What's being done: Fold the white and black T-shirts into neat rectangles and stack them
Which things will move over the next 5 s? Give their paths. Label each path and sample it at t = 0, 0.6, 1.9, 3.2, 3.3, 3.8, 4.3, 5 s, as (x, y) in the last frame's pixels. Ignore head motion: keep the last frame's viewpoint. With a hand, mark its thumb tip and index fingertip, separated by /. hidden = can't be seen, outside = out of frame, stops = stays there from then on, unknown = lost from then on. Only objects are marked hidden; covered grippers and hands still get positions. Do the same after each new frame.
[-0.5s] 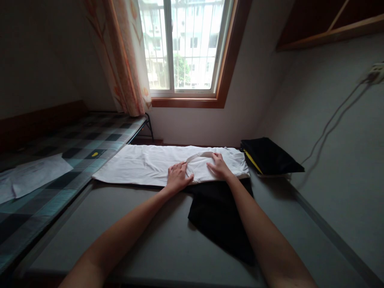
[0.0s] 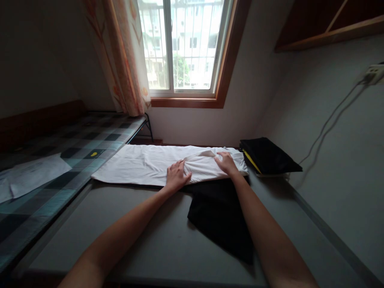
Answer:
left hand: (190, 172)/(186, 161) (200, 183)/(200, 181) (197, 182)/(197, 184) (198, 182)/(198, 181) (197, 183)/(199, 179) (193, 179)/(195, 179) (149, 175)/(150, 178) (88, 172)/(90, 175)
right hand: (214, 158)/(215, 153) (229, 166)/(231, 166) (242, 172)/(239, 171) (224, 178)/(214, 177) (226, 177)/(217, 175) (236, 174)/(228, 171) (242, 174)/(235, 173) (249, 174)/(241, 173)

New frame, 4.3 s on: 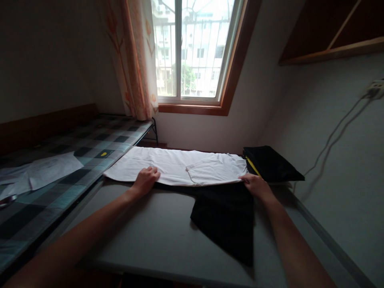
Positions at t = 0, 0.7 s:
left hand: (155, 175)/(156, 178) (101, 169)/(102, 173)

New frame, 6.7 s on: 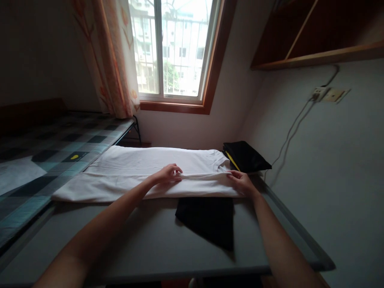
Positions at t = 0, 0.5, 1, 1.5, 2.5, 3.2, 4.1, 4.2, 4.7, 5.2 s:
left hand: (182, 180)/(182, 174) (186, 173)/(178, 175) (168, 174)/(164, 173) (100, 178)/(94, 179) (94, 169)/(84, 175) (105, 180)/(99, 177) unknown
right hand: (226, 175)/(225, 174) (225, 175)/(227, 180) (224, 173)/(225, 174) (224, 173)/(225, 174) (225, 173)/(226, 174) (228, 175)/(232, 180) (238, 179)/(241, 184) (237, 178)/(240, 182) (223, 175)/(222, 170) (227, 177)/(225, 171)

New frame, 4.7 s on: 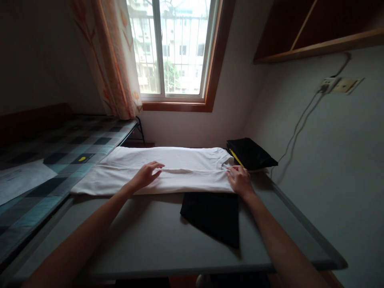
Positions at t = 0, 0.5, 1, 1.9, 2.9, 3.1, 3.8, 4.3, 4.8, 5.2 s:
left hand: (160, 171)/(165, 168) (193, 173)/(197, 173) (186, 173)/(190, 172) (187, 171)/(188, 172) (186, 169)/(187, 167) (200, 175)/(202, 175) (205, 181)/(208, 176) (184, 177)/(185, 167) (123, 171)/(125, 168) (104, 169)/(107, 166)
right hand: (227, 172)/(226, 168) (232, 174)/(229, 169) (230, 171)/(228, 168) (228, 168)/(229, 169) (228, 171)/(229, 172) (228, 171)/(229, 172) (209, 173)/(208, 169) stops

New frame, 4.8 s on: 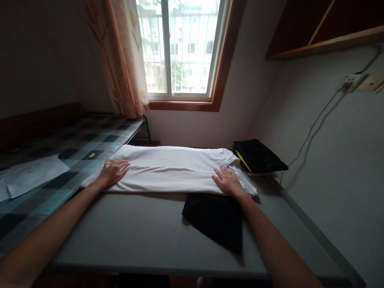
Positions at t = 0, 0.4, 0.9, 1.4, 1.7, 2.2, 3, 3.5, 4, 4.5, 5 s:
left hand: (128, 169)/(131, 166) (111, 166)/(114, 164) (112, 164)/(112, 164) (165, 177)/(168, 170) (167, 181)/(170, 170) (163, 178)/(159, 167) (157, 175)/(155, 166) (153, 173)/(151, 165) stops
right hand: (213, 176)/(215, 169) (214, 176)/(214, 169) (214, 176)/(214, 169) (214, 177)/(215, 169) (213, 176)/(215, 169) (219, 176)/(219, 170) (220, 176)/(219, 171) (219, 176)/(219, 171) (219, 176)/(219, 171) (219, 176)/(219, 171) (228, 171)/(224, 167)

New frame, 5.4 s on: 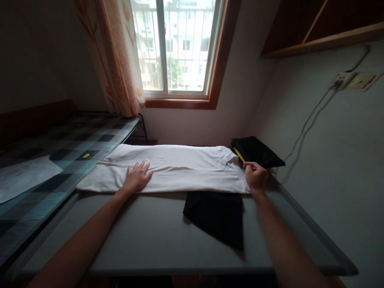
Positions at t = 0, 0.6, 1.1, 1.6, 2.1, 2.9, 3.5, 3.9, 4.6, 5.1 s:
right hand: (250, 167)/(243, 164) (269, 168)/(266, 164) (264, 167)/(260, 163) (261, 167)/(257, 163) (252, 167)/(247, 164) (226, 173)/(222, 173) (226, 173)/(222, 173) (225, 173)/(221, 173) (225, 174)/(221, 173) (206, 192)/(207, 187)

